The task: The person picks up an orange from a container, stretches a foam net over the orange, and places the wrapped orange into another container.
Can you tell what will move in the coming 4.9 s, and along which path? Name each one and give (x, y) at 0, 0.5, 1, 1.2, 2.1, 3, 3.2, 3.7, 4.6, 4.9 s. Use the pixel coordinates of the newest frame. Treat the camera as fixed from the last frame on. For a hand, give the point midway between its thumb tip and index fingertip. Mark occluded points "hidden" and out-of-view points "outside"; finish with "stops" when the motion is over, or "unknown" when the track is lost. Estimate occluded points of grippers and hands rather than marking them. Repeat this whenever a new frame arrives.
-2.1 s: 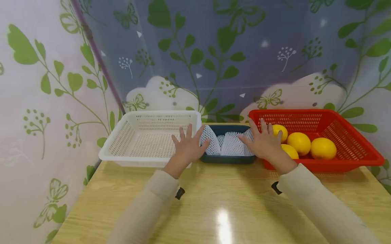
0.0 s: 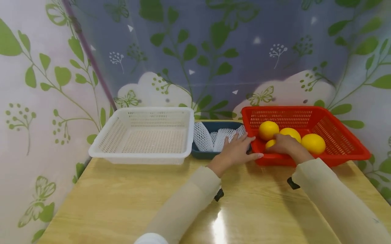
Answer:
orange: (274, 147) (275, 140) (275, 132) (273, 131) (245, 147) (220, 160) (220, 163) (219, 161) (217, 178) (217, 179)
right hand: (266, 142) (268, 134) (270, 130) (268, 128) (242, 148) (228, 147) (224, 152) (220, 157) (218, 174) (218, 176)

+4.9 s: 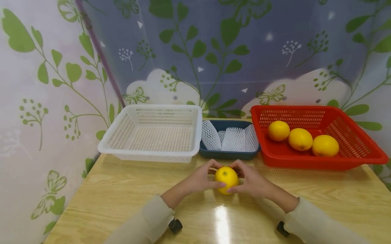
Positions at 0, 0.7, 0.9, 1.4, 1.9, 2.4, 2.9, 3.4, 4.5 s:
white foam net: (234, 140) (234, 140) (234, 140) (234, 140) (233, 139) (233, 135) (230, 132) (236, 145) (211, 162)
left hand: (223, 173) (224, 173) (225, 174) (225, 175) (225, 175) (224, 175) (222, 169) (210, 143) (215, 151)
right hand: (227, 176) (231, 157) (232, 143) (229, 140) (230, 142) (232, 137) (233, 133) (237, 144) (232, 142)

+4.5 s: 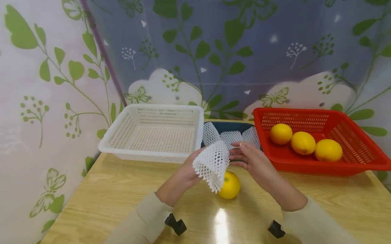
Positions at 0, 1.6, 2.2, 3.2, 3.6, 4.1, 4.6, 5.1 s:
orange: (229, 185) (229, 185) (229, 185) (228, 185) (228, 183) (228, 171) stops
white foam net: (212, 165) (235, 164) (229, 172) (229, 178) (230, 176) (229, 160) stops
left hand: (216, 153) (216, 157) (215, 169) (215, 173) (217, 172) (216, 158) stops
right hand: (234, 144) (235, 159) (238, 167) (237, 171) (234, 171) (235, 157) (233, 156) (234, 154)

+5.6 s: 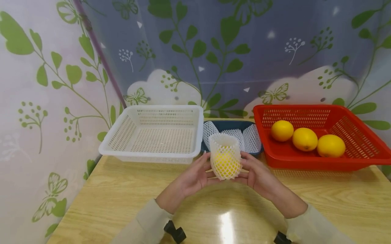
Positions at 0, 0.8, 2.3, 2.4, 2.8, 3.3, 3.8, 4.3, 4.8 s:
white foam net: (225, 157) (226, 164) (225, 166) (225, 166) (226, 164) (227, 164) (226, 166) stops
left hand: (213, 151) (213, 155) (212, 156) (212, 156) (214, 157) (213, 154) (217, 158) (217, 160) (218, 161)
right hand: (235, 153) (235, 155) (236, 155) (236, 155) (233, 158) stops

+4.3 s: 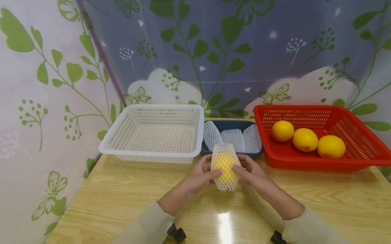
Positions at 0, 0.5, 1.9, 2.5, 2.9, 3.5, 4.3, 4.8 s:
orange: (225, 167) (225, 168) (229, 173) (226, 172) (223, 170) (222, 169) (214, 155) (168, 126)
white foam net: (225, 167) (225, 168) (229, 173) (226, 171) (223, 170) (222, 169) (214, 154) (167, 123)
left hand: (218, 160) (218, 161) (224, 165) (219, 164) (217, 163) (218, 162) (211, 150) (169, 123)
right hand: (231, 159) (232, 158) (236, 161) (232, 160) (230, 160) (228, 159) (230, 145) (207, 132)

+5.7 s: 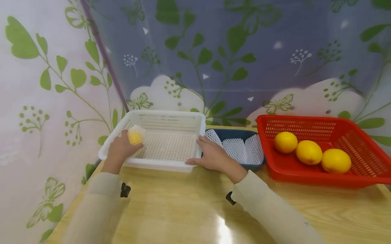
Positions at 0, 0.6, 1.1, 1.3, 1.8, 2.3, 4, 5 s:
orange: (134, 140) (134, 146) stops
white foam net: (136, 138) (136, 143) (134, 147) stops
orange: (336, 161) (336, 161) (336, 161) (336, 161) (336, 161) (336, 161) hidden (349, 142)
left hand: (138, 136) (139, 143) (141, 137) (141, 132) (168, 120) (216, 132) unknown

